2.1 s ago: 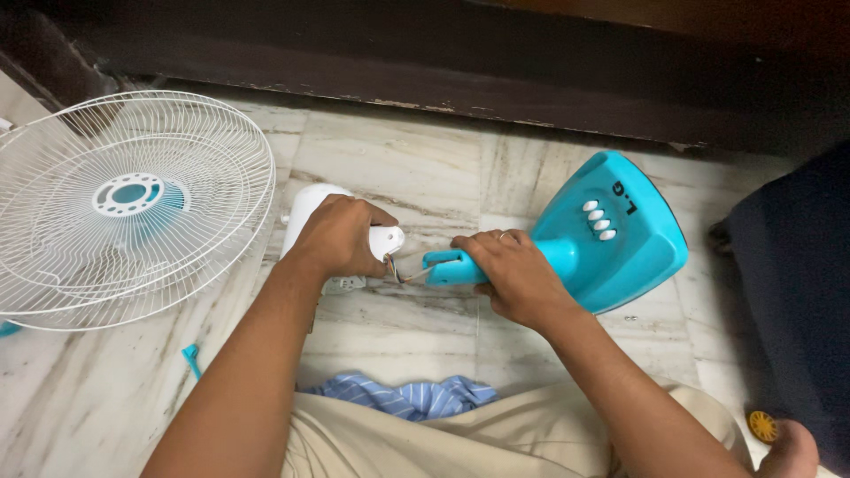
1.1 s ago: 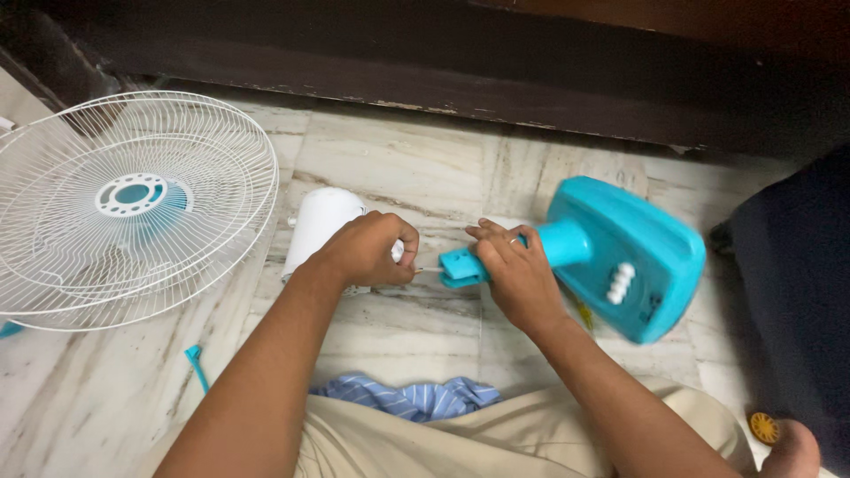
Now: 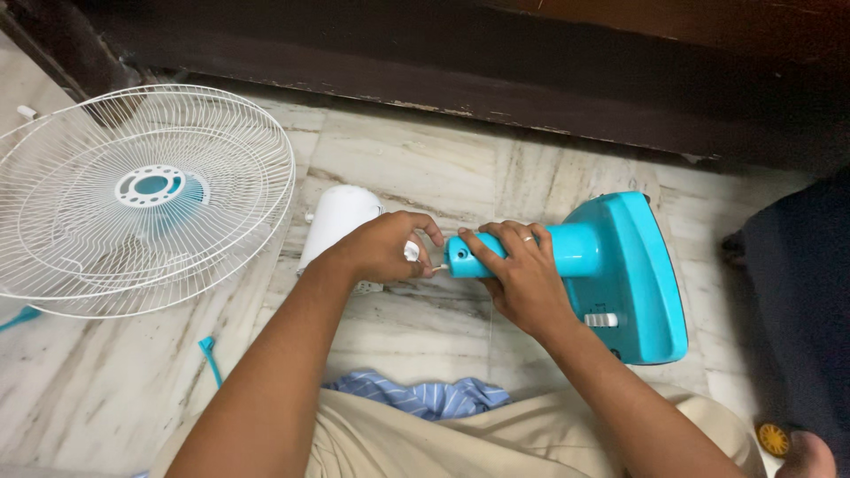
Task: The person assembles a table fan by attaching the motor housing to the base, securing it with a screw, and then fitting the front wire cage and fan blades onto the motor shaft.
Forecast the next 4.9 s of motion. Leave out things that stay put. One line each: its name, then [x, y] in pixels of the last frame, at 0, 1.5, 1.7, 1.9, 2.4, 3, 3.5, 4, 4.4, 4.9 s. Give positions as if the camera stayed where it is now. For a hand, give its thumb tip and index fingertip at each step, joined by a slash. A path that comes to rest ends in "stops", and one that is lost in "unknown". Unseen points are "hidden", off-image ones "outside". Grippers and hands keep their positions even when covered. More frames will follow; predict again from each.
teal fan base with neck: [598, 263] [600, 255] [602, 255] [602, 253] [604, 244] [604, 242] [605, 243] [599, 250] [601, 253] [598, 276]
white fan motor housing: [339, 228] [358, 243] [357, 243] [356, 245] [357, 243] [355, 241] [357, 242] [357, 244] [361, 245] [361, 255]
left hand: [431, 280]/[437, 250] [427, 245]/[429, 248] [432, 242]/[435, 243] [431, 246]/[438, 250] [434, 253]/[446, 252] [429, 252]/[444, 251] [435, 260]/[444, 256] [428, 255]/[428, 240] [434, 260]/[441, 241] [437, 275]/[443, 243]
right hand: [485, 279]/[459, 232] [479, 281]/[456, 235] [479, 280]/[458, 233] [477, 280]/[463, 233] [480, 275]/[467, 227] [477, 279]/[467, 229] [478, 281]/[464, 231] [473, 287]/[455, 239] [477, 289]/[452, 246] [484, 315]/[450, 266]

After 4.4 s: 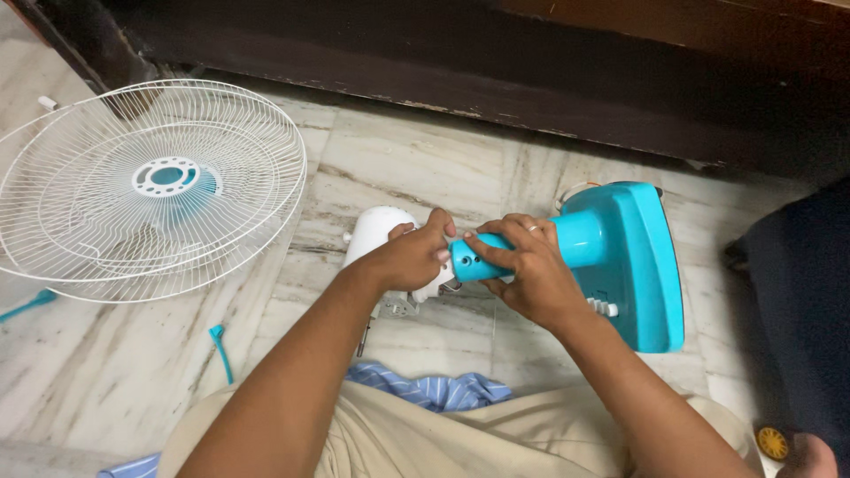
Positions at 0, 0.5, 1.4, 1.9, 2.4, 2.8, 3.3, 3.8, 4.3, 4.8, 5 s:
teal fan base with neck: [607, 252] [603, 275] [591, 274] [590, 268] [585, 267] [582, 264] [586, 264] [584, 256] [590, 253] stops
white fan motor housing: [372, 239] [371, 249] [367, 243] [367, 240] [362, 241] [362, 234] [365, 237] [366, 245] [378, 261] stops
left hand: [441, 257]/[449, 238] [444, 271]/[451, 240] [429, 307]/[439, 253] [436, 306]/[441, 255] [433, 304]/[439, 251] [424, 299]/[438, 254] [435, 302]/[444, 257] [433, 304]/[432, 265] [480, 250]/[467, 215] [516, 314]/[513, 272] [527, 311]/[516, 277]
right hand: [484, 285]/[461, 242] [490, 311]/[458, 262] [472, 305]/[447, 254] [471, 294]/[452, 245] [674, 199]/[682, 185] [630, 262]/[634, 260] [636, 272]/[635, 268] [716, 210]/[728, 210] [632, 264]/[631, 254] [522, 270]/[518, 261] [521, 272]/[508, 268]

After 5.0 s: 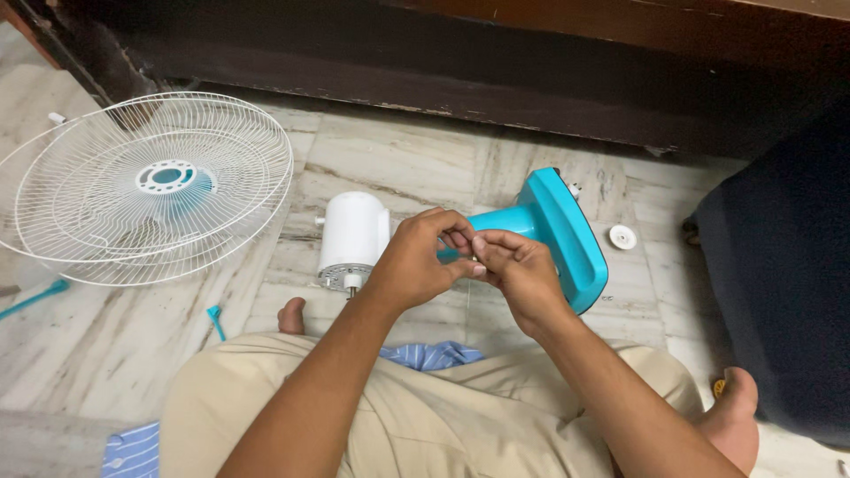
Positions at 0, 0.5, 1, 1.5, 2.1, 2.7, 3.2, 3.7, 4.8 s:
small metal screw: [474, 256] [471, 246] [471, 237] [470, 230] [475, 231] [474, 228] [477, 228] [478, 229] [471, 234]
left hand: [481, 272]/[471, 243] [467, 225]/[470, 213] [464, 210]/[467, 192] [465, 215]/[461, 190] [470, 216]/[465, 193] [472, 219]/[467, 196] [475, 220]/[469, 199] [478, 224]/[468, 195] [464, 235]/[468, 225]

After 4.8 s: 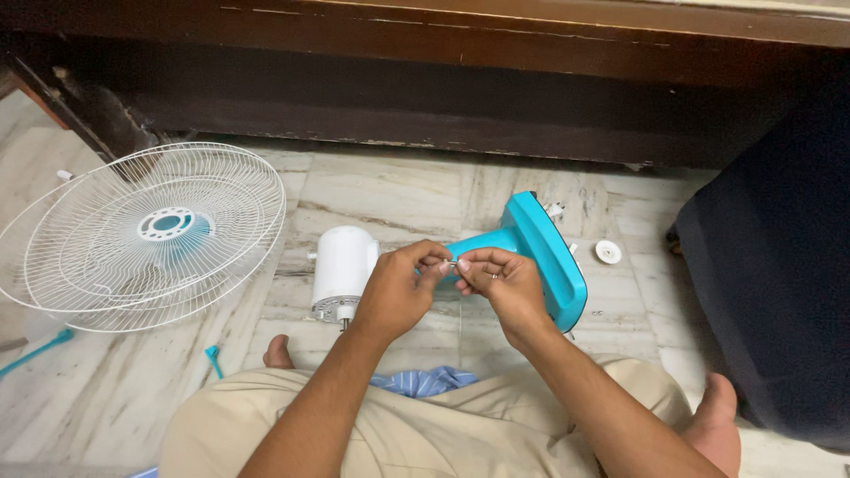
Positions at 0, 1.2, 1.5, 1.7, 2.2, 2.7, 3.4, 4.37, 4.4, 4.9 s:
white fan motor housing: [344, 271] [344, 271] [344, 271] [344, 271] [344, 271] [318, 260] stops
small metal screw: [453, 264] [437, 251] [422, 255] hidden hidden hidden hidden hidden hidden hidden
left hand: [445, 265]/[449, 256] [433, 245]/[438, 248] [411, 232]/[401, 269] [404, 244]/[396, 249] [398, 276]/[393, 263] [399, 284]/[395, 270] [388, 266]/[394, 263] [392, 265]/[394, 264] stops
right hand: [463, 264]/[458, 262] [445, 257]/[445, 255] [431, 260]/[431, 255] [428, 284]/[421, 285] [420, 304]/[414, 308] [409, 298]/[402, 295] [415, 297]/[407, 287] [420, 269]/[410, 275] stops

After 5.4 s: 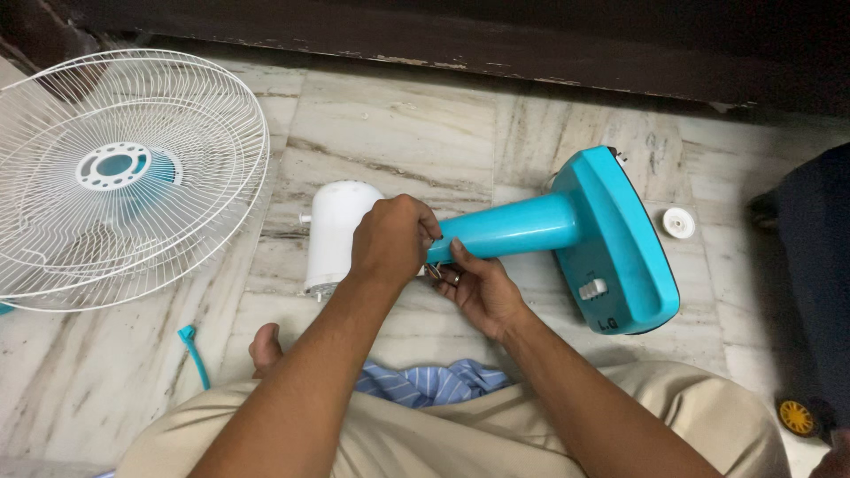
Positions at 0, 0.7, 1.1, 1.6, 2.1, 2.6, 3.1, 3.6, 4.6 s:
left hand: [425, 239]/[433, 235] [424, 239]/[423, 222] [415, 248]/[431, 222] [415, 235]/[430, 216] [419, 237]/[425, 238] [416, 240]/[435, 225] [434, 227]/[425, 221] [429, 261]/[426, 223] [434, 222]/[422, 200]
right hand: [455, 241]/[442, 241] [455, 239]/[443, 241] [453, 241]/[444, 241] [453, 240]/[445, 241] [451, 238]/[443, 242] [453, 240]/[445, 238] [452, 240]/[444, 241] [446, 285]/[453, 268] [617, 234]/[617, 230]

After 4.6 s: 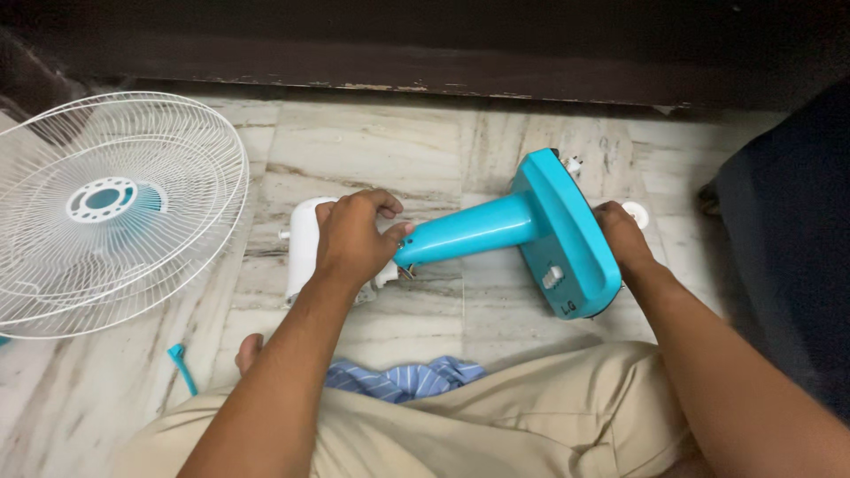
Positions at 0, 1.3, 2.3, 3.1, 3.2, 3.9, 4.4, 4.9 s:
left hand: [410, 232]/[398, 212] [400, 227]/[410, 224] [412, 285]/[410, 234] [414, 280]/[409, 234] [413, 279]/[411, 233] [411, 275]/[408, 232] [417, 289]/[409, 236] [415, 282]/[409, 240]
right hand: [587, 231]/[587, 228] [420, 241]/[415, 231] [420, 288]/[424, 243] [422, 284]/[420, 243] [425, 282]/[417, 244] [421, 275]/[414, 243] [425, 279]/[425, 245] [428, 270]/[419, 234]

